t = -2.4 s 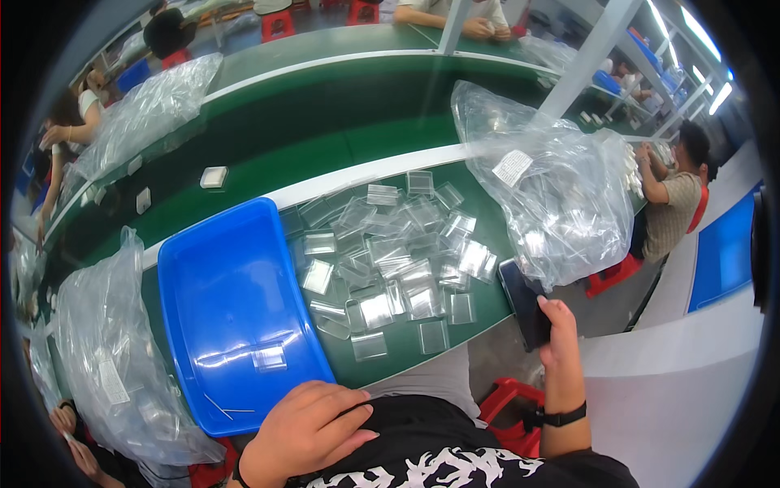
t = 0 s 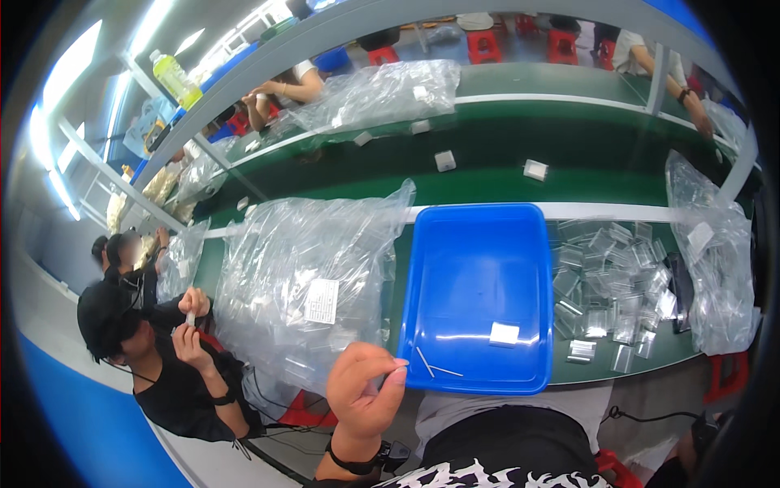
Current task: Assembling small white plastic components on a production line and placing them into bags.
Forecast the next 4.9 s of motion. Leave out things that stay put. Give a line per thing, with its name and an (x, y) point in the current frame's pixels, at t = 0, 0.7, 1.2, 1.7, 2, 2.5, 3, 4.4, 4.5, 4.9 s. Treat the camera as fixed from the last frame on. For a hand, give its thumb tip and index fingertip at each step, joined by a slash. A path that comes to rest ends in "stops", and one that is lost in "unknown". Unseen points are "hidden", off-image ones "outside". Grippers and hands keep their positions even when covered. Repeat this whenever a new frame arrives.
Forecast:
left hand: (402, 368)/(397, 364) (442, 396)/(437, 394) outside/(415, 454) (574, 327)/(431, 227) (571, 366)/(390, 253) outside/(284, 384) outside (145, 443)/(146, 420) outside/(226, 382) unknown

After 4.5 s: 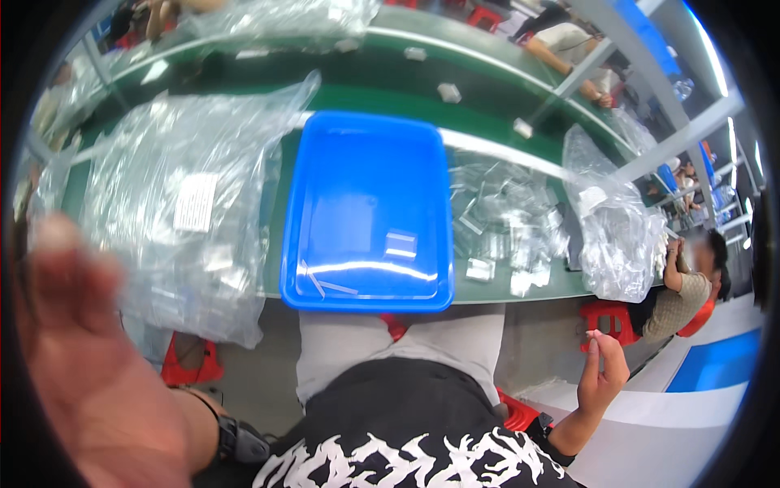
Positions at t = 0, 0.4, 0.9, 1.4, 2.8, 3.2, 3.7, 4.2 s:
right hand: (596, 344)/(596, 334) (586, 320)/(590, 313) (587, 326)/(590, 318) (543, 309)/(549, 296) (539, 297)/(554, 256) (541, 289)/(553, 251) (541, 287)/(554, 252) (545, 285)/(557, 252)

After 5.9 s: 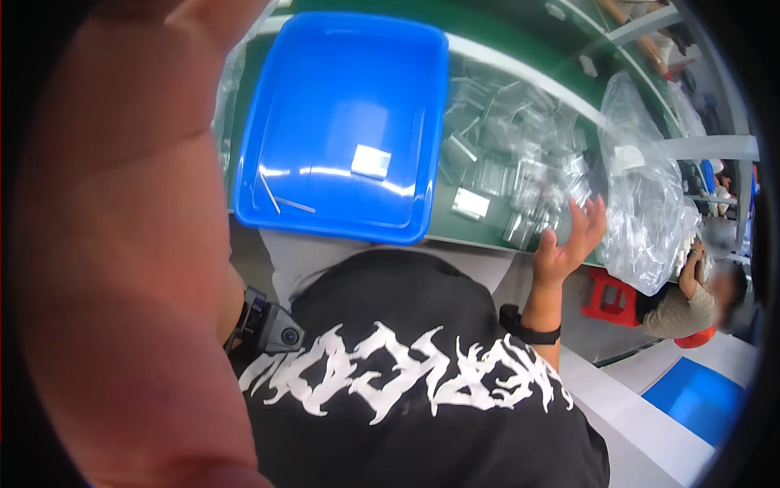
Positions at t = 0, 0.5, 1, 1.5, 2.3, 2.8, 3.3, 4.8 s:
white component with cap and wires: outside outside outside outside outside (360, 9) outside (575, 251)
right hand: (543, 228)/(573, 198) (521, 227)/(555, 204) (514, 226)/(555, 203) (516, 233)/(551, 209) (412, 48)/(418, 24) (359, 17)/outside outside (573, 253)/(556, 231)

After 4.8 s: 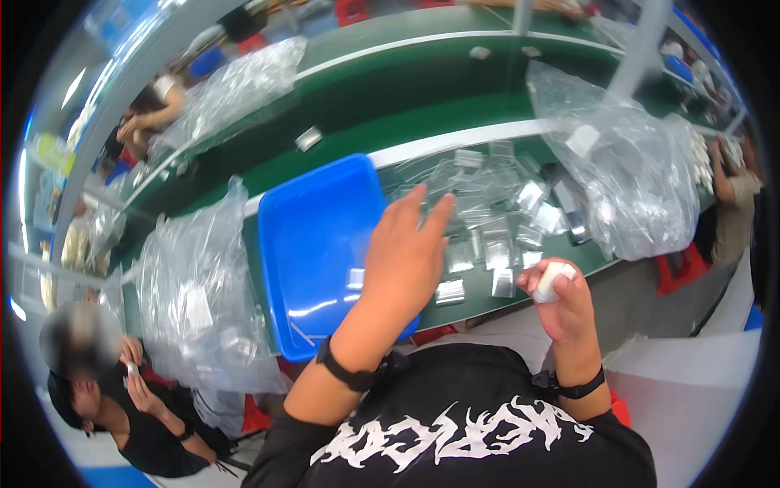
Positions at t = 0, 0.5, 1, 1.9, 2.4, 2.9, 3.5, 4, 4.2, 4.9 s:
clear plastic shell: (357, 279) (366, 280) (385, 339) (380, 342) (387, 343) (395, 344) (391, 343) (393, 344) (391, 344) (383, 340)
white component with cap and wires: (552, 281) (533, 295) (433, 342) (410, 340) (402, 338) (411, 341) (403, 336) stops
left hand: (439, 243)/(439, 200) (363, 299)/(369, 267) (373, 351)/(389, 322) (393, 364)/(378, 332) (409, 357)/(386, 327) (417, 365)/(393, 332) (407, 352)/(388, 330) (416, 368)/(392, 332) (415, 369)/(389, 333) (397, 357)/(378, 330)
right hand: (559, 281)/(538, 268) (532, 303)/(518, 283) (415, 347)/(408, 328) (412, 338)/(398, 319) (413, 334)/(399, 313) (419, 340)/(410, 326) (423, 354)/(411, 338) (426, 356)/(413, 341) (425, 357)/(412, 340) (419, 350)/(404, 339)

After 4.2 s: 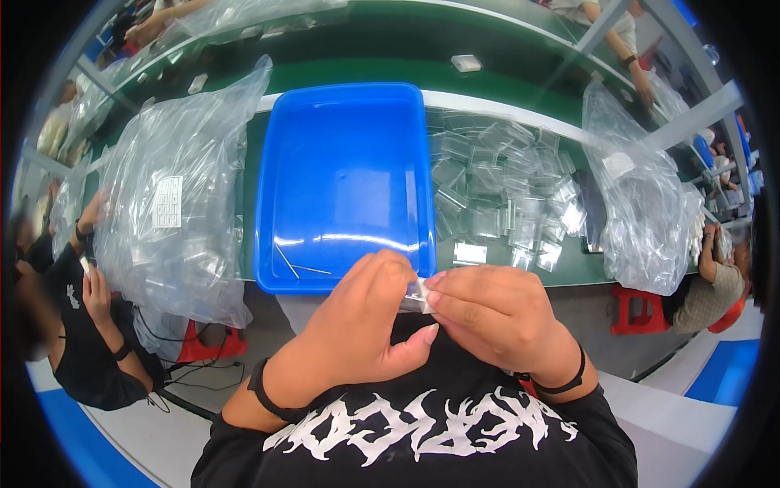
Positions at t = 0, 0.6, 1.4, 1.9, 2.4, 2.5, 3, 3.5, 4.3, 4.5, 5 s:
clear plastic shell: (408, 296) (404, 290) (432, 295) (422, 278) (423, 281) (420, 287) (429, 297) (430, 308) (409, 281) (398, 279) (402, 280)
white component with cap and wires: (427, 293) (434, 287) (477, 290) (464, 277) (462, 278) (459, 283) (447, 295) (447, 306) (422, 278) (412, 277) (415, 281)
left hand: (424, 332)/(414, 282) (410, 314)/(408, 275) (441, 328)/(437, 284) (433, 323)/(422, 235) (431, 312)/(431, 255) (428, 313)/(428, 258) (422, 315)/(430, 286) (409, 336)/(428, 313) (419, 307)/(418, 255) (411, 301)/(407, 249) (412, 297)/(415, 256)
right hand: (447, 320)/(440, 297) (440, 311)/(436, 293) (474, 315)/(475, 266) (472, 298)/(467, 269) (463, 292)/(460, 251) (463, 296)/(459, 251) (451, 320)/(446, 284) (447, 329)/(440, 287) (453, 300)/(448, 238) (453, 308)/(442, 269) (442, 308)/(436, 272)

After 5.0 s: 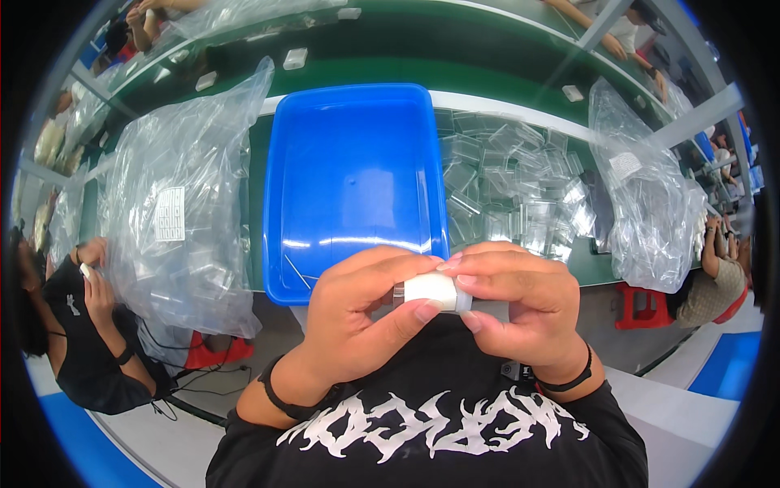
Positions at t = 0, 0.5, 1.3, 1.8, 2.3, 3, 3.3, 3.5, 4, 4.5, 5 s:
clear plastic shell: (422, 293) (417, 302) (424, 294) (444, 323) (454, 334) (428, 242) (424, 247) (412, 264) (433, 306) (438, 331) (437, 318)
white component with cap and wires: (435, 293) (428, 302) (429, 287) (444, 315) (455, 328) (429, 236) (423, 241) (412, 256) (433, 299) (438, 326) (437, 312)
left hand: (433, 309)/(434, 267) (429, 311)/(434, 276) (447, 303)/(432, 274) (437, 366)/(425, 276) (441, 376)/(446, 288) (439, 283)/(417, 197) (400, 256)/(412, 191) (378, 268)/(408, 213) (422, 344)/(418, 260) (434, 370)/(425, 290) (432, 355)/(418, 276)
right hand: (461, 319)/(458, 285) (459, 326)/(457, 308) (426, 351)/(458, 258) (446, 363)/(457, 274) (453, 382)/(454, 295) (434, 282)/(426, 205) (431, 297)/(439, 192) (432, 307)/(432, 217) (442, 338)/(448, 261) (441, 358)/(438, 294) (446, 351)/(441, 274)

